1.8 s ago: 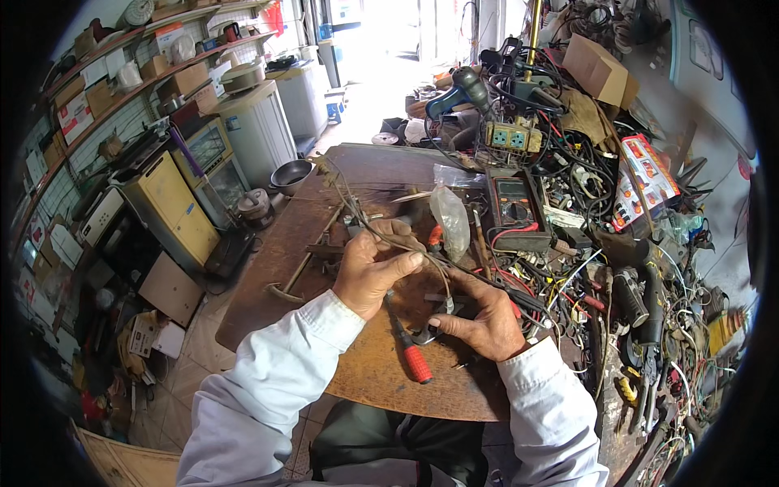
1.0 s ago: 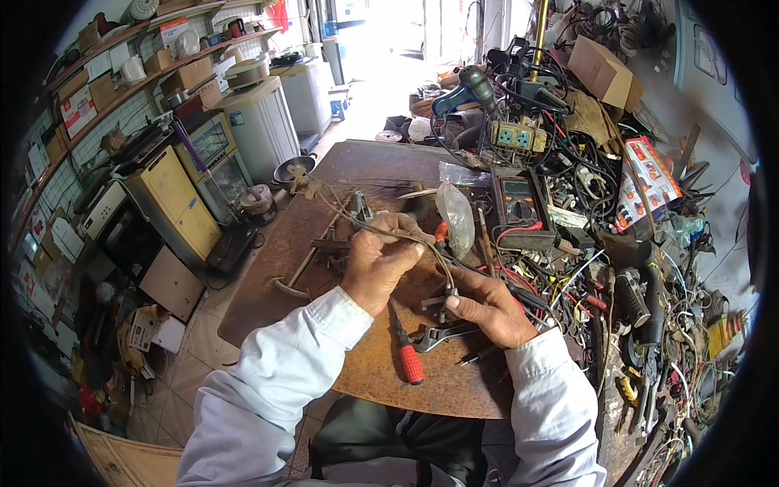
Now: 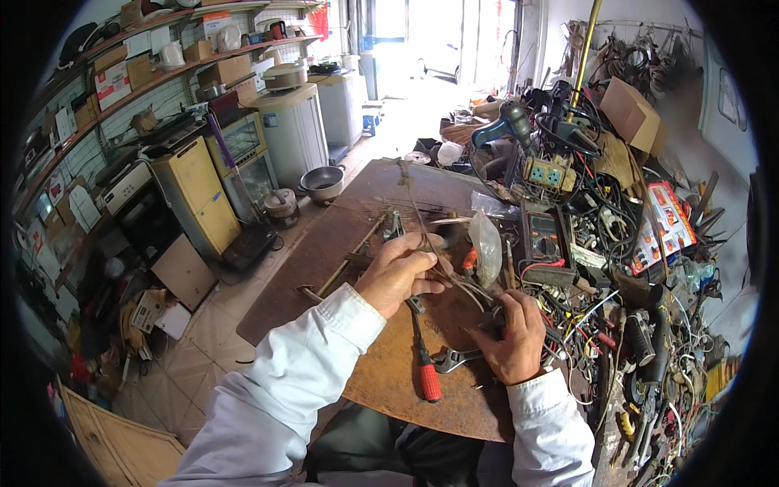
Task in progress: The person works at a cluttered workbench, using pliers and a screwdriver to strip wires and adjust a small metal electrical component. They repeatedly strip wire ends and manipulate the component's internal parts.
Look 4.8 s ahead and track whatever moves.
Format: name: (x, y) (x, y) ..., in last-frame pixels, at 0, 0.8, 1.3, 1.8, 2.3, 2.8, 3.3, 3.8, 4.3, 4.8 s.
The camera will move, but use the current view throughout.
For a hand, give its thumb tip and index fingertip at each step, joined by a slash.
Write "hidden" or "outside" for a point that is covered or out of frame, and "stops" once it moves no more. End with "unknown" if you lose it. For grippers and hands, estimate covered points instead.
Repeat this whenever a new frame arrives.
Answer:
metal valve with thin tubes: (494, 317) (483, 326) (482, 326) (481, 325) (478, 334) (476, 337) (491, 335) (486, 336) (482, 326) (476, 329)
left hand: (432, 253)/(443, 246) (390, 214)/(393, 214) (389, 210)/(399, 215) (399, 214)/(413, 229) (415, 224)/(424, 230) (424, 234)/(434, 236) (422, 232)/(441, 252) (463, 274)/(468, 291) (472, 303)/(472, 294) (470, 303)/(472, 298)
right hand: (473, 329)/(500, 294) (471, 334)/(489, 302) (463, 342)/(490, 299) (474, 332)/(474, 301) (489, 322)/(470, 301) (485, 323)/(466, 308) (506, 306)/(477, 317) (510, 304)/(485, 300) (459, 338)/(486, 307) (455, 338)/(486, 306)

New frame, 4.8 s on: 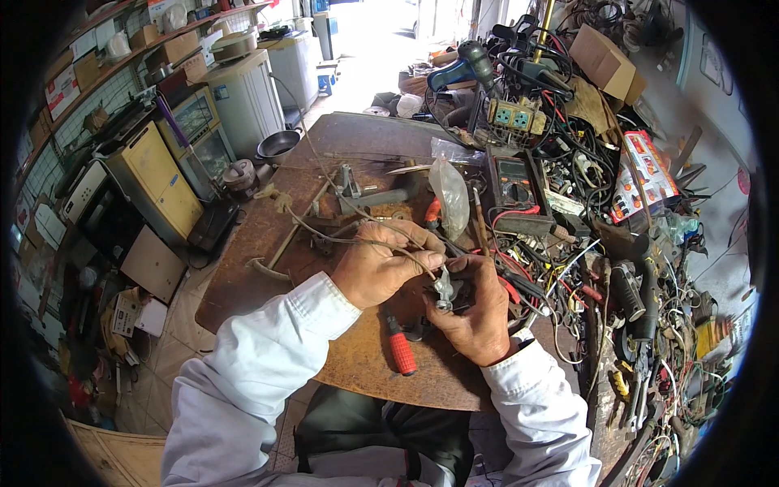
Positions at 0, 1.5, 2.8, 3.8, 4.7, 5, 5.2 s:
metal valve with thin tubes: (447, 290) (456, 282) (466, 277) (446, 283) stops
left hand: (438, 262)/(439, 256) (387, 188)/(386, 165) (373, 177)/(400, 209) (438, 252)/(440, 250) (429, 253)/(432, 255) stops
right hand: (425, 301)/(457, 263) (449, 289)/(450, 265) (457, 285)/(455, 257) (429, 291)/(454, 257) stops

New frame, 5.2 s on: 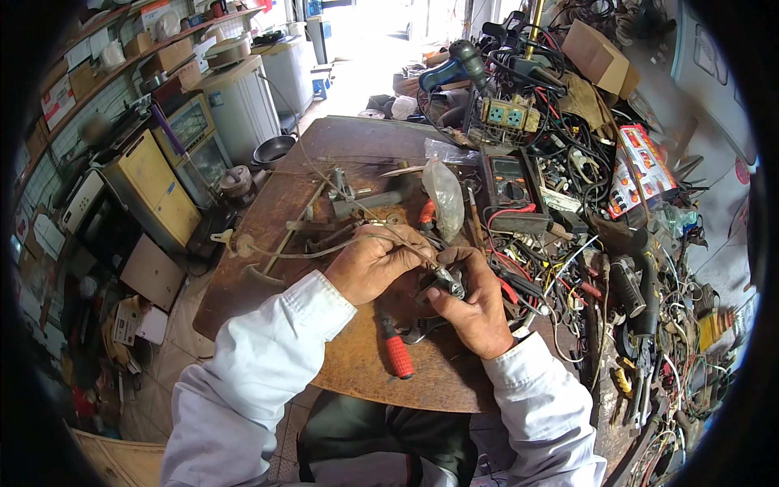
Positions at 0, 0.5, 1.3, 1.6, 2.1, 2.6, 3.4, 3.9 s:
metal valve with thin tubes: (447, 281) (450, 281) (441, 290) (445, 288) (473, 278) (449, 296) (448, 300) (440, 315)
left hand: (425, 255)/(426, 257) (423, 255)/(426, 258) (431, 262)/(439, 253) (436, 263)/(443, 254) (364, 209)/(384, 199) (370, 196)/(384, 175) (293, 142)/(321, 173) (260, 121)/(281, 154)
right hand: (428, 294)/(441, 261) (433, 294)/(437, 260) (427, 304)/(450, 259) (429, 303)/(455, 260) (454, 287)/(473, 251) (430, 306)/(449, 268) (435, 311)/(456, 268) (426, 323)/(447, 278)

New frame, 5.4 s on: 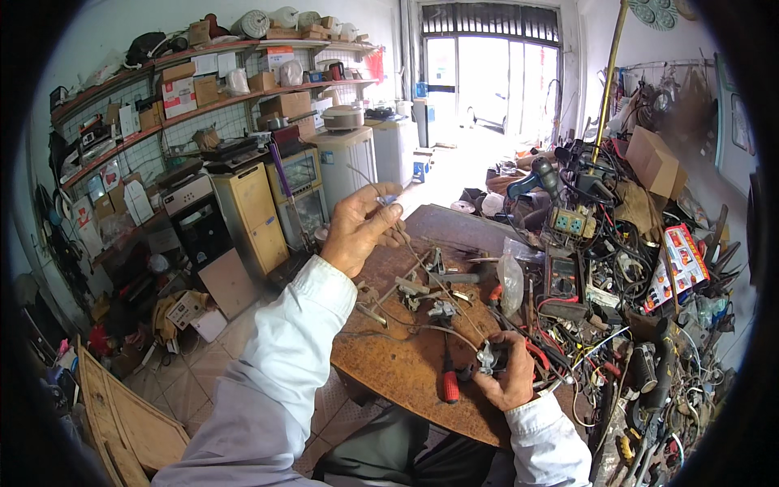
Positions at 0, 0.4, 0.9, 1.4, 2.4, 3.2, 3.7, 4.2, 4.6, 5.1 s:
left hand: (400, 207)/(401, 193) (385, 198)/(387, 202) (367, 191)/(373, 195) (378, 199)/(379, 202) (380, 196)/(394, 210) (418, 256)/(434, 252) (422, 256)/(436, 255) (344, 191)/(368, 193) (347, 198)/(366, 203) (347, 196)/(370, 202)
right hand: (473, 369)/(498, 338) (471, 376)/(490, 345) (480, 369)/(486, 352) (482, 372)/(489, 350) (484, 369)/(493, 349) (480, 365)/(499, 332) (478, 367)/(495, 330) (480, 368)/(503, 335) stops

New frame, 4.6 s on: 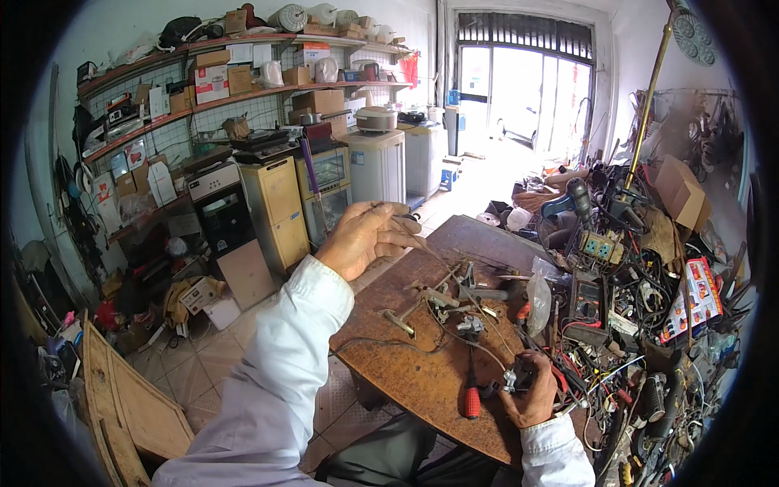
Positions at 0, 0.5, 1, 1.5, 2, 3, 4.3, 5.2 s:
metal valve with thin tubes: (514, 377) (515, 377) (515, 377) (519, 372) (527, 365) (500, 296) (500, 327) (500, 332)
dark-handled cutting pliers: hidden hidden hidden hidden hidden (537, 347) (526, 359) (523, 363)
left hand: (389, 204)/(407, 211) (389, 202)/(411, 210) (413, 224)/(433, 241) (438, 241)/(454, 251) (464, 251)/(467, 248) (502, 297)/(508, 289) (508, 336)/(516, 327) (507, 344)/(509, 333)
right hand: (500, 385)/(526, 356) (499, 385)/(525, 357) (499, 385)/(524, 354) (499, 382)/(526, 352) (510, 369)/(540, 343) (541, 357)/(549, 344) (530, 356)/(518, 367) (531, 354)/(515, 376)

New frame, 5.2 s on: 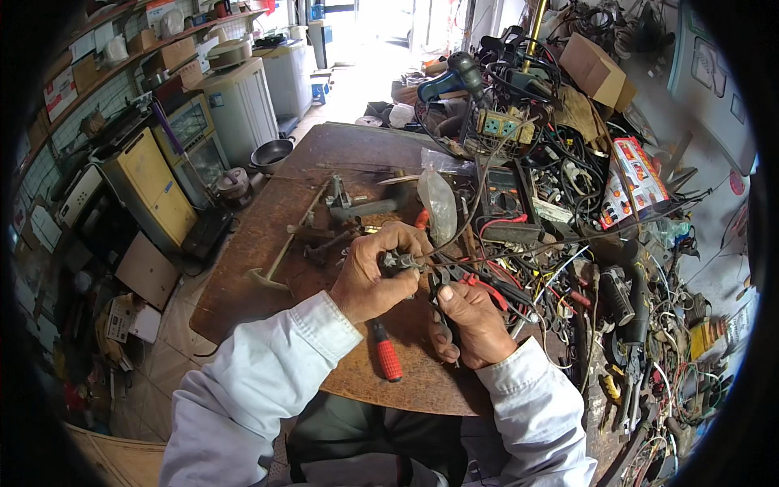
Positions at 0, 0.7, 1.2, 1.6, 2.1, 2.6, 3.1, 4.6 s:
metal valve with thin tubes: (397, 262) (397, 265) (402, 270) (403, 269) (401, 270) (398, 274) (401, 279) (396, 289)
dark-handled cutting pliers: (441, 296) (438, 299) (442, 303) (441, 303) (441, 311) (438, 316) (439, 317) (431, 313)
left hand: (411, 274)/(410, 260) (414, 277)/(411, 262) (425, 282)/(415, 265) (429, 281)/(415, 263) (419, 294)/(420, 272) (413, 300)/(413, 279) (414, 307)/(415, 284) (411, 244)/(409, 278)
right hand: (447, 285)/(437, 314) (449, 287)/(432, 315) (451, 285)/(430, 309) (448, 301)/(430, 295) (447, 309)/(430, 314) (437, 314)/(420, 303) (437, 317)/(417, 294) (431, 304)/(424, 319)

